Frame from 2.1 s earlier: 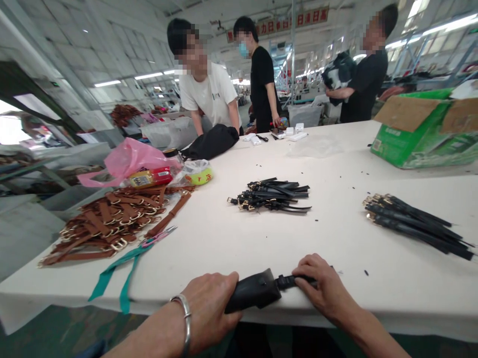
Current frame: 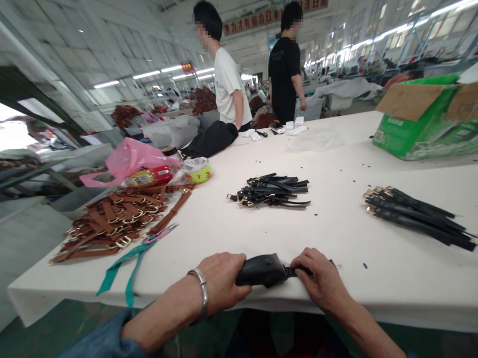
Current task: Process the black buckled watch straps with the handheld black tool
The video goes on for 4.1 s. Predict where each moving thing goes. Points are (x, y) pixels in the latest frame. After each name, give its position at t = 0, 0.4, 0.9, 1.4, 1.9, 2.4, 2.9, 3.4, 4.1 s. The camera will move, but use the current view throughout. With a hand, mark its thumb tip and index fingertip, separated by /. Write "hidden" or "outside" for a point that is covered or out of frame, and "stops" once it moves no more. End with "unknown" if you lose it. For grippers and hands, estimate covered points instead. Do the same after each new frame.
black handheld trimmer: (260, 271) (251, 279) (251, 277) (259, 261) (272, 266) (282, 265) (282, 267) (269, 269) (252, 273)
black buckled strap: (302, 270) (303, 272) (302, 269) (303, 271) (307, 269) (312, 268) (311, 268) (308, 269) (303, 270)
left hand: (248, 289)/(243, 279) (236, 298)/(232, 287) (239, 296)/(235, 286) (247, 279)/(242, 269) (265, 280)/(260, 269) (269, 279)/(264, 269) (269, 281)/(264, 269) (257, 281)/(253, 270) (239, 291)/(236, 282)
right hand: (301, 272)/(294, 272) (298, 275)/(291, 274) (292, 276)/(287, 278) (300, 271)/(295, 274) (308, 266)/(304, 268) (308, 265)/(305, 268) (307, 265)/(305, 268) (307, 266)/(305, 269) (312, 277)/(303, 269)

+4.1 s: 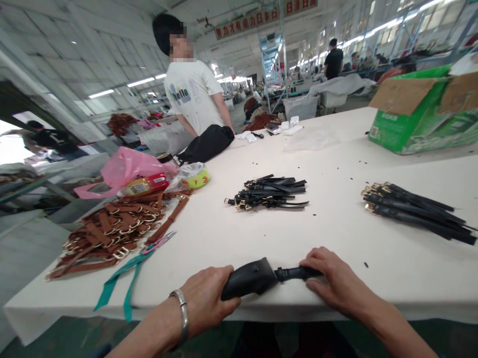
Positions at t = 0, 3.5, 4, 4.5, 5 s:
black buckled strap: hidden (295, 276) (283, 273) (292, 271) (294, 270)
right hand: (310, 280)/(301, 272) (285, 281)/(277, 275) (274, 279)/(261, 274) (283, 280)/(264, 270) (289, 275)/(280, 273)

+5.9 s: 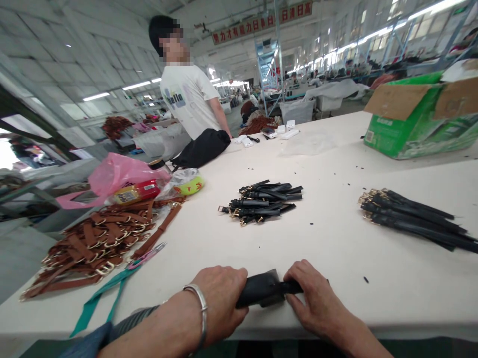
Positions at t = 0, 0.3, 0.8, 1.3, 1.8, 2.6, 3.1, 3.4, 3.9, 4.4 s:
black handheld trimmer: (256, 289) (244, 296) (239, 295) (235, 300) (234, 301) (235, 289) (258, 286) (257, 290) (221, 293) (245, 275)
left hand: (243, 306)/(242, 293) (230, 312)/(230, 297) (225, 313)/(225, 300) (219, 323)/(217, 311) (220, 324)/(219, 311) (222, 308)/(219, 299) (242, 306)/(238, 295) (240, 308)/(238, 297) (208, 314)/(204, 304) (235, 295)/(231, 288)
right hand: (296, 295)/(290, 290) (298, 296)/(290, 290) (298, 294)/(289, 289) (277, 290)/(273, 290) (275, 289)/(275, 296) (292, 289)/(286, 288) (294, 288)/(286, 289) (294, 287)/(287, 289) (294, 288)/(288, 289) (294, 291)/(286, 286)

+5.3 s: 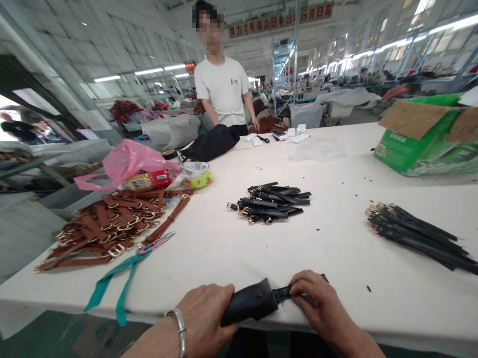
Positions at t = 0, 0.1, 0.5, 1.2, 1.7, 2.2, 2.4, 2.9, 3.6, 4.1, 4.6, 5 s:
black handheld trimmer: (249, 303) (256, 300) (254, 303) (275, 302) (274, 297) (269, 287) (262, 285) (265, 285) (266, 302) (277, 299) (270, 296) (265, 290)
left hand: (233, 323)/(233, 310) (242, 318)/(241, 306) (242, 322)/(241, 307) (256, 322)/(255, 303) (257, 314)/(252, 302) (256, 305)/(249, 292) (250, 305)/(244, 298) (252, 306)/(247, 297) (256, 318)/(253, 301) (259, 315)/(255, 301) (257, 317)/(252, 301) (256, 308)/(249, 297)
right hand: (297, 297)/(294, 300) (297, 297)/(295, 300) (302, 297)/(298, 299) (304, 296)/(299, 298) (304, 297)/(299, 299) (305, 299)/(301, 300) (305, 299)/(302, 302) (306, 298)/(303, 303) (306, 298)/(303, 304) (307, 298)/(303, 303) (306, 298)/(302, 304) (304, 296)/(301, 301)

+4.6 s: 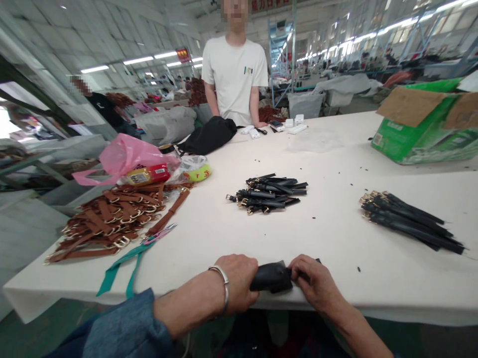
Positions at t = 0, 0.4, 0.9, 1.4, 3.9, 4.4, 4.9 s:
black handheld trimmer: (267, 277) (263, 273) (242, 292) (242, 293) hidden hidden (245, 301)
black buckled strap: (295, 271) (295, 271) (290, 273) (293, 274) (370, 237) stops
black buckled strap: hidden hidden hidden hidden (264, 205) (302, 271) (298, 269)
left hand: (255, 295)/(252, 282) (255, 288)/(248, 279) (229, 314)/(225, 302) (227, 313)/(225, 301) unknown
right hand: (302, 279)/(298, 284) (300, 277)/(297, 282) (297, 279)/(287, 270) (284, 283)/(277, 278) (267, 206)/(265, 203) (320, 276)/(306, 267) (286, 275)/(281, 271)

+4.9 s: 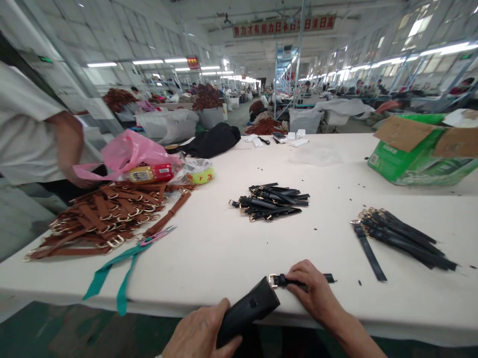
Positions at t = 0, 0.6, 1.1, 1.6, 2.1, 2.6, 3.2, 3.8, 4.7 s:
black handheld trimmer: (248, 310) (256, 289) (252, 283) (266, 282) (263, 289) (266, 284) (252, 279) (261, 279) (254, 277)
left hand: (231, 341)/(231, 315) (244, 306)/(240, 295) (239, 303)/(236, 290) (251, 296)/(247, 287) (250, 303)/(247, 292) (252, 300)/(249, 290) (242, 291)/(238, 284) (247, 289)/(244, 281) (242, 295)/(239, 283)

